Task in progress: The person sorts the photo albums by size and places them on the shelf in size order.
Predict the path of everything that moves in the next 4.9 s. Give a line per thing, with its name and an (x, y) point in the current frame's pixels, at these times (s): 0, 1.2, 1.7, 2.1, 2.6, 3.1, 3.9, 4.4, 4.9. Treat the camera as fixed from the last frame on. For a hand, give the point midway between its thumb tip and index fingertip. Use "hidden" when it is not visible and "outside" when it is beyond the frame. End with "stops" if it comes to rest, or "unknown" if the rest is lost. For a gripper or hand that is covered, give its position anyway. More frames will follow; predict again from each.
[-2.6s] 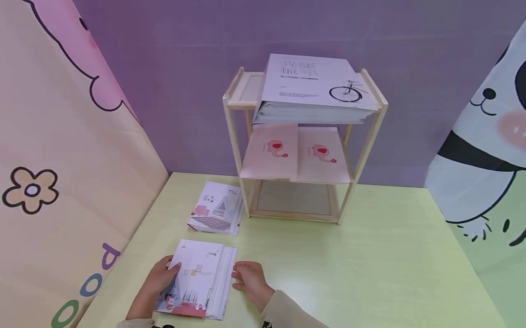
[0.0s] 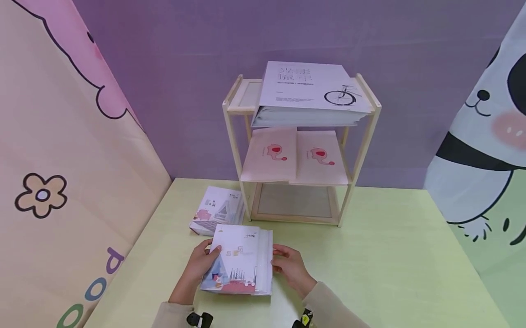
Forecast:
stack of small albums with blue tent and red cover art: (238, 260) (265, 240) (274, 235) (278, 229) (278, 221) (279, 213) (283, 205) (285, 202) (285, 200)
left hand: (212, 243) (237, 228) (243, 225) (247, 219) (247, 210) (250, 207) (253, 193) (259, 194) (259, 190)
right hand: (264, 251) (288, 235) (294, 230) (298, 227) (297, 219) (296, 211) (299, 203) (298, 203) (295, 199)

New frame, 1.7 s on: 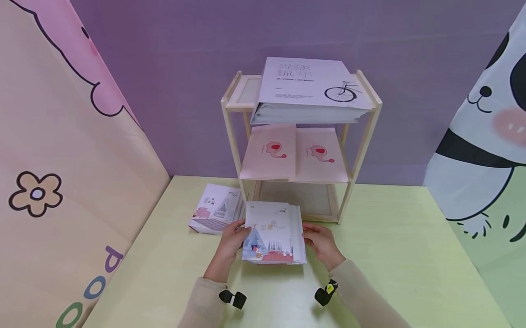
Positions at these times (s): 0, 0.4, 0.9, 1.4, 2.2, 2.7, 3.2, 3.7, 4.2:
stack of small albums with blue tent and red cover art: (274, 233) (278, 227) (278, 219) (279, 211) (283, 202) (285, 200) (284, 198) (281, 198) (280, 198)
left hand: (243, 223) (247, 217) (247, 208) (250, 205) (253, 191) (258, 192) (259, 187) (256, 187) (255, 184)
right hand: (294, 228) (297, 225) (296, 217) (296, 209) (299, 201) (298, 200) (295, 196) (290, 198) (287, 195)

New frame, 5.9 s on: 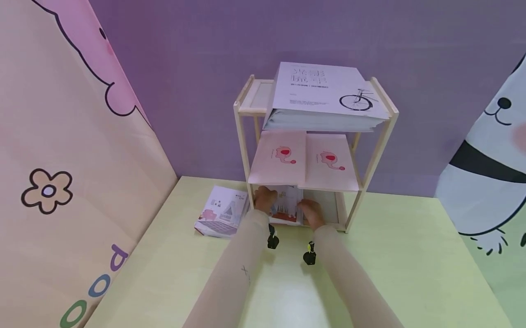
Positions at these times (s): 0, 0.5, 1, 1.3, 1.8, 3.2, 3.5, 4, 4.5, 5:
left hand: (265, 195) (264, 193) (266, 192) (267, 193) (267, 205) (212, 207) (201, 207) stops
right hand: (291, 202) (291, 203) (292, 205) (294, 208) (292, 208) (254, 227) (248, 229) (248, 229) (242, 224) (237, 226)

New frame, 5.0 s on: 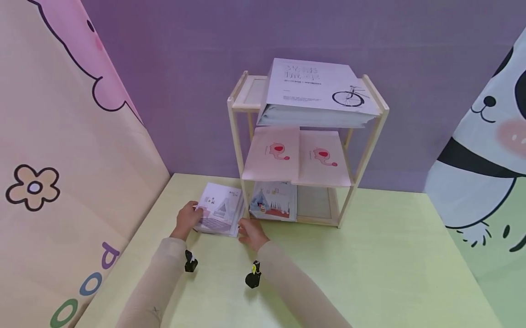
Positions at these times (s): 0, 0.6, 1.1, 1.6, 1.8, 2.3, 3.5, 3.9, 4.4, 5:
stack of small albums with pink sofa and rug cover art: (219, 210) (220, 209) (220, 209) (220, 211) (219, 213) (218, 217) (217, 231) (216, 235) (216, 241) (227, 242)
left hand: (194, 205) (194, 207) (196, 208) (193, 212) (193, 214) (191, 219) (189, 232) (187, 237) (188, 243) (198, 244)
right hand: (232, 222) (233, 222) (234, 222) (236, 224) (236, 226) (233, 229) (233, 243) (232, 248) (233, 255) (244, 258)

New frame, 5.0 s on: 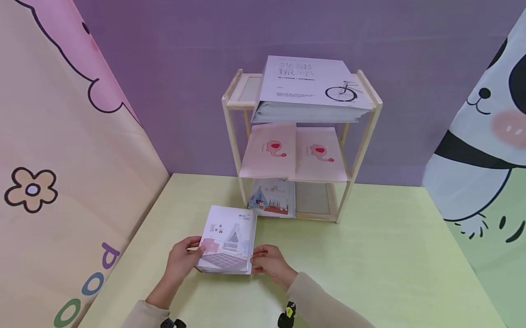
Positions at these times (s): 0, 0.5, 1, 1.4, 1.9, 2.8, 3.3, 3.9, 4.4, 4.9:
stack of small albums with pink sofa and rug cover art: (227, 240) (240, 241) (253, 235) (262, 233) (271, 228) (292, 208) (300, 201) (303, 198) (303, 197) (307, 197)
left hand: (198, 242) (211, 242) (225, 235) (233, 235) (243, 229) (264, 207) (273, 198) (276, 194) (277, 192) (281, 192)
right hand: (244, 255) (256, 257) (270, 251) (278, 248) (288, 245) (307, 222) (314, 212) (315, 203) (315, 201) (318, 206)

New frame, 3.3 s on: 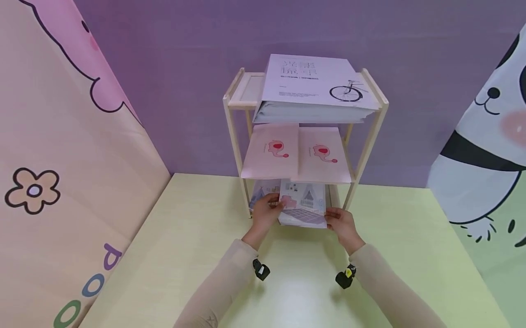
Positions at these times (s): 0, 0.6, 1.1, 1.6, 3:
right hand: (317, 213) (317, 204) (318, 202) (321, 207) unknown

